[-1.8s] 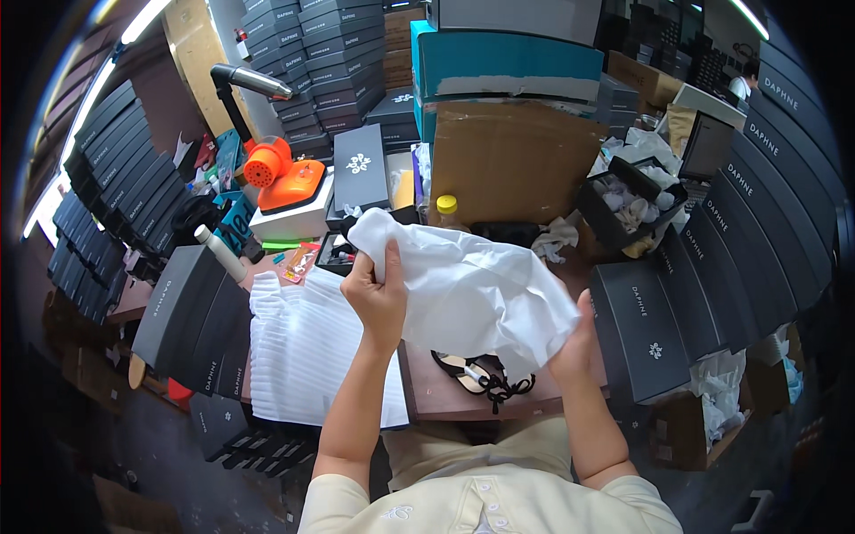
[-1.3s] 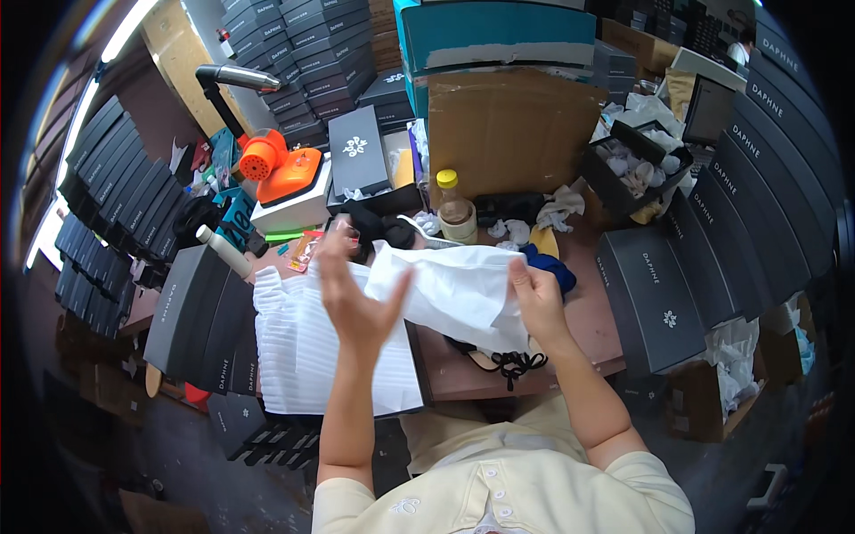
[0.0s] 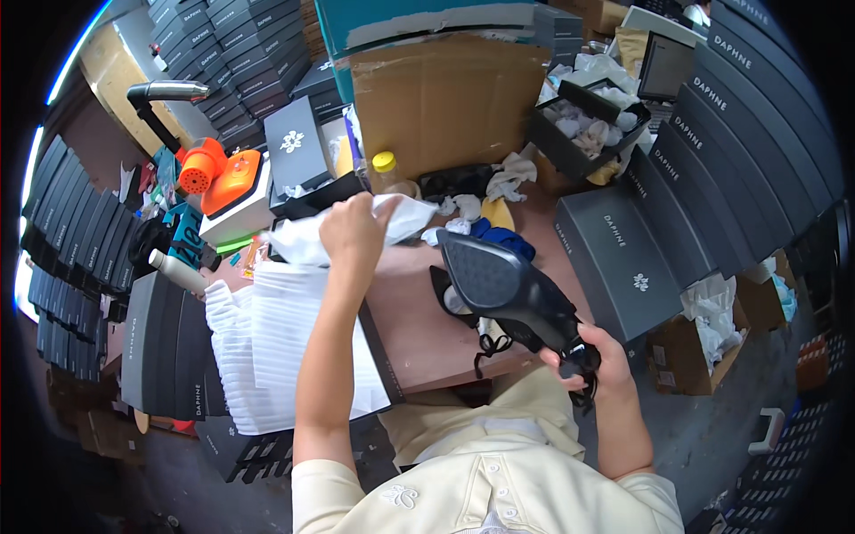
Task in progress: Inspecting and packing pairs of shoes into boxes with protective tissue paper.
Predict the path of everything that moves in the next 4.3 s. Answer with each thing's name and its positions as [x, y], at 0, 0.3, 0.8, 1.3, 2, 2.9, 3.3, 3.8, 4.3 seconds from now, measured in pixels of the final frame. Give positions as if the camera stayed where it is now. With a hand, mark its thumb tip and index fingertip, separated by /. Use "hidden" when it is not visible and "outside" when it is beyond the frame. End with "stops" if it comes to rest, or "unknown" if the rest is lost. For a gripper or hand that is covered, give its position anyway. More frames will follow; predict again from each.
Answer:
white fabric shoe bag: [350, 227] [459, 240] [402, 299] [446, 299] [418, 292] [498, 211] [344, 266] [365, 273] [335, 335]
white fabric shoe bag: hidden hidden hidden hidden hidden [329, 295] [321, 321] [214, 330] [335, 446]
black strappy heeled shoe: [514, 296] [504, 306] [467, 335] hidden hidden hidden hidden hidden hidden
white ribbed foam sheet: [278, 347] [278, 347] [278, 347] [278, 347] [278, 347] [278, 347] [278, 347] [278, 357] [278, 365]
left hand: [398, 199]/[366, 213] [427, 248]/[433, 222] [430, 332]/[448, 295] [516, 395]/[513, 369] [427, 303]/[434, 283] [403, 308]/[367, 302] [349, 334]/[336, 328] [250, 385]/[233, 380] [303, 430]/[304, 418]
right hand: [579, 327]/[538, 321] [563, 325]/[530, 344] [491, 322]/[476, 326] [478, 299]/[473, 278] [568, 253]/[540, 265] [538, 249]/[511, 230] [354, 278]/[358, 247] [347, 288]/[368, 248] [346, 383]/[358, 353]

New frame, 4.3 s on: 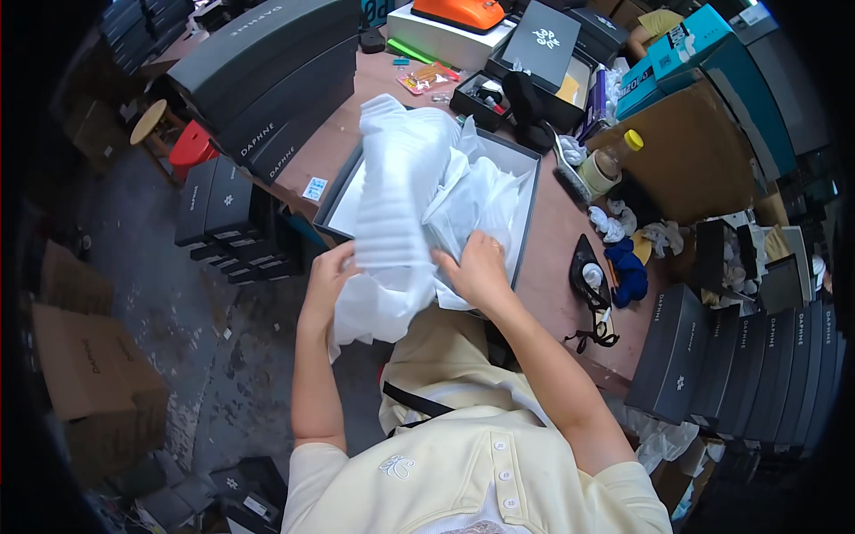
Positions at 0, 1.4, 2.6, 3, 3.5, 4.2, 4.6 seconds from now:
white fabric shoe bag: [381, 304] [434, 276] [687, 253] [708, 270] [647, 183] [642, 257] [644, 268]
black strappy heeled shoe: [592, 288] [592, 288] [592, 288] [594, 287] [596, 285] [612, 357] [616, 335]
white ribbed foam sheet: [398, 180] [555, 213] [596, 239] stops
left hand: [364, 262]/[370, 251] [452, 242]/[467, 218] [589, 208]/[618, 167] [666, 252]/[675, 222] [633, 152]/[666, 143] [627, 337]/[643, 330] [602, 302]/[626, 278]
right hand: [441, 255]/[475, 240] [511, 250]/[513, 229] [701, 317]/[717, 303] [646, 307]/[670, 288] [577, 324]/[604, 293] [598, 357]/[623, 332] [621, 350]/[617, 327]

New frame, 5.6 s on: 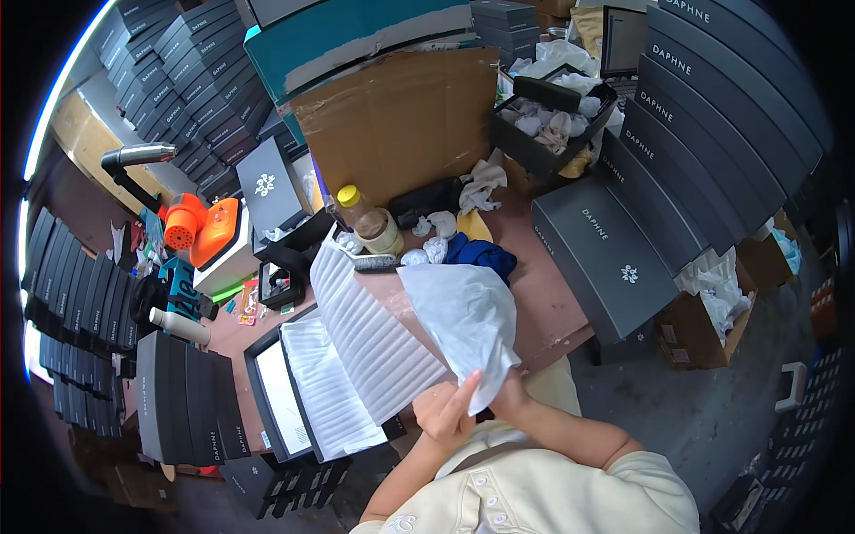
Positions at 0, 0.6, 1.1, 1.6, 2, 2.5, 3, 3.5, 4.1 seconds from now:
white fabric shoe bag: [468, 318] [354, 413] [467, 325] [597, 328] [334, 409] [330, 367] [325, 353] hidden hidden
white ribbed foam sheet: [354, 354] [354, 354] [354, 354] [354, 354] [405, 335] [388, 337] [328, 338] [351, 383] [358, 375]
left hand: [452, 387]/[457, 360] [312, 334]/[328, 335] [469, 392]/[452, 332] [303, 447]/[282, 426] [386, 398]/[375, 372] [357, 387]/[332, 362] [358, 373]/[349, 349] [333, 445]/[327, 439] [330, 430]/[328, 430]
right hand: [478, 357]/[460, 347] [471, 338]/[465, 290] [506, 336]/[518, 310] [636, 258]/[607, 257] [248, 364]/[261, 360] [299, 341]/[306, 321] [338, 328]/[327, 296] [314, 391]/[302, 357] [326, 403]/[320, 380]

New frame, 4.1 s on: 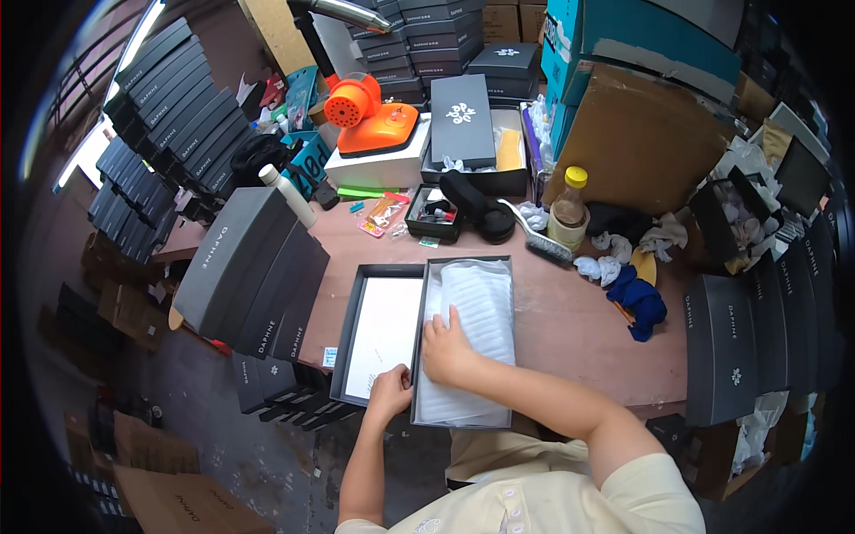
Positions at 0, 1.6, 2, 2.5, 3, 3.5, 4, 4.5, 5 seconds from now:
dark gray shoebox base: [465, 343] [500, 360] [716, 370] [714, 360] [720, 347] stops
dark gray shoebox lid with flower logo: [381, 334] [467, 342] [732, 355] [757, 343] stops
dark gray shoebox base: [251, 271] [251, 271] [251, 271] [251, 271] [251, 271] [251, 271] [251, 271] [256, 272] [271, 267]
left hand: [410, 379]/[405, 377] [424, 347]/[444, 336] [705, 350]/[677, 307] [735, 362]/[707, 337] [707, 388]/[717, 412] [579, 365]/[584, 349] [255, 335]/[230, 344] [233, 323]/[215, 333] [237, 317]/[239, 334]
right hand: [427, 351]/[431, 325] [514, 323]/[528, 307] [771, 446]/[779, 425] [752, 410]/[769, 412] [656, 485]/[647, 490] [650, 403]/[711, 337] [701, 365]/[691, 392] [603, 385]/[623, 346] [647, 333]/[659, 295]

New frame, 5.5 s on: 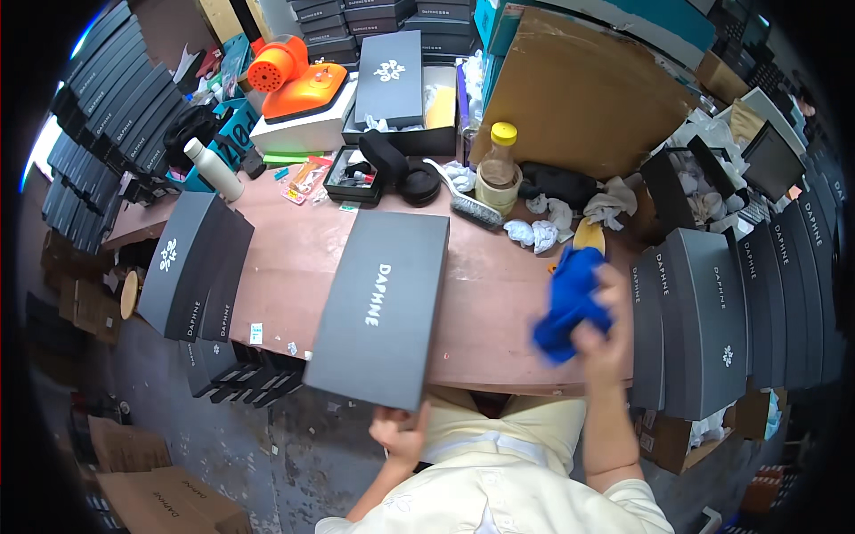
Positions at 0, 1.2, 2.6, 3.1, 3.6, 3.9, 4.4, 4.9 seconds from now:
dark gray shoebox base: [433, 320] [401, 332] [449, 326] [453, 323] [447, 325] [389, 319] stops
dark gray DAPHNE shoebox lid: [378, 304] [402, 320] [383, 305] [392, 310] [379, 300] [255, 250] [287, 286] [289, 295]
blue cloth: [572, 304] [370, 235] [311, 379] [625, 253] [622, 273] stops
white ribbed foam sheet: hidden hidden hidden hidden hidden [387, 302] [391, 299] [464, 282]
left hand: [425, 405]/[410, 408] [438, 420]/[435, 413] [407, 429]/[405, 424] [324, 336]/[328, 326] [310, 319]/[332, 315] [230, 351]/[212, 295] [324, 310]/[301, 281] [453, 414]/[458, 394]
right hand: [563, 330]/[578, 307] [344, 302]/[349, 279] [318, 424]/[308, 422] [601, 321]/[621, 290] [448, 365]/[434, 350] [429, 392]/[432, 350] [439, 348]/[443, 333] [407, 357]/[406, 337]

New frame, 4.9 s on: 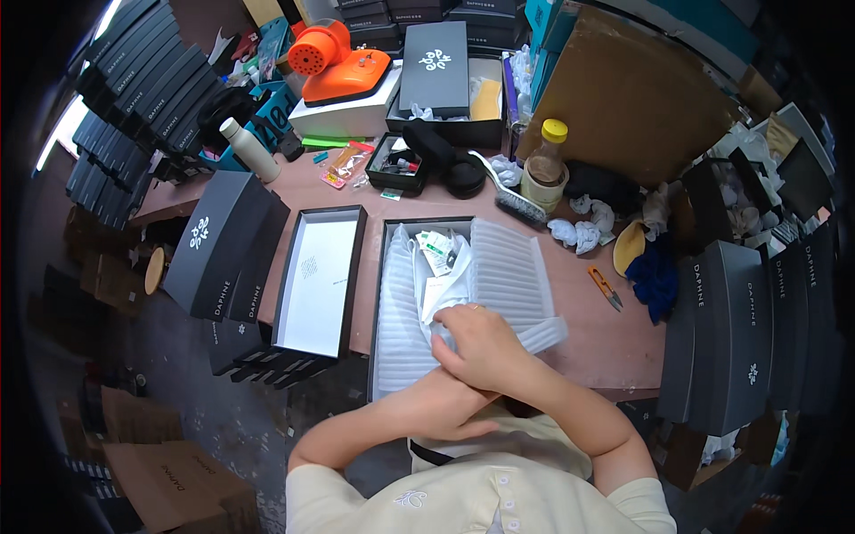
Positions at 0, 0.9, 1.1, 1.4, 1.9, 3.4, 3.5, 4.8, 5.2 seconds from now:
white ribbed foam sheet: [508, 280] [523, 385] [523, 385] [523, 385] [523, 385] [523, 385] [523, 385] [258, 215] [224, 276]
white fabric shoe bag: [444, 280] [452, 277] [446, 283] [465, 283] [505, 300] [506, 226] [373, 160] [445, 440] [379, 284]
black sandal with beige insole: hidden hidden hidden hidden hidden [672, 343] [664, 299] [580, 307] [580, 307]
white fabric shoe bag: hidden hidden hidden hidden hidden hidden hidden [441, 271] [413, 334]
left hand: [482, 412]/[489, 392] [452, 263]/[449, 244] [437, 252]/[439, 240] [443, 239]/[438, 248] [472, 271]/[473, 238] [312, 131]/[337, 121] [212, 165]/[228, 149] [447, 414]/[463, 395] [318, 307]/[296, 291]
right hand: [442, 352]/[442, 332] [444, 339]/[437, 318] [474, 317]/[462, 291] [542, 274]/[532, 243] [636, 272]/[625, 244] [694, 359]/[680, 329] [722, 371]/[710, 345] [241, 353]/[252, 330] [420, 367]/[431, 343]

